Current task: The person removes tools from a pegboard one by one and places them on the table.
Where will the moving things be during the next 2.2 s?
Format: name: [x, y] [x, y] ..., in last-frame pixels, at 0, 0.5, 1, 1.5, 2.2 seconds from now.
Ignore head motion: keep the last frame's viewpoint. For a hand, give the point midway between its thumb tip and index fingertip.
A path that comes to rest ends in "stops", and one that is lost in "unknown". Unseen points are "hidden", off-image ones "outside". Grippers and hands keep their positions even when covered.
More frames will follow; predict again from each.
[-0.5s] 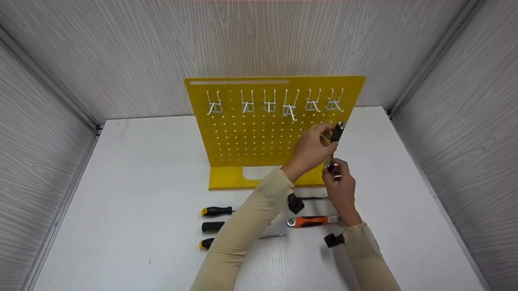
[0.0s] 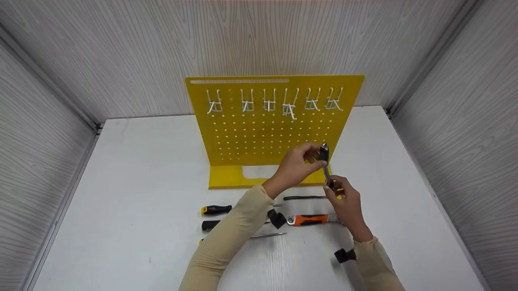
black-handled adjustable wrench: [327, 169] [325, 190] [320, 211] [317, 229] [322, 238]
left hand: [321, 155] [310, 177] [300, 204] [293, 227] [295, 237]
right hand: [322, 179] [328, 197] [331, 213] [328, 225] [335, 235]

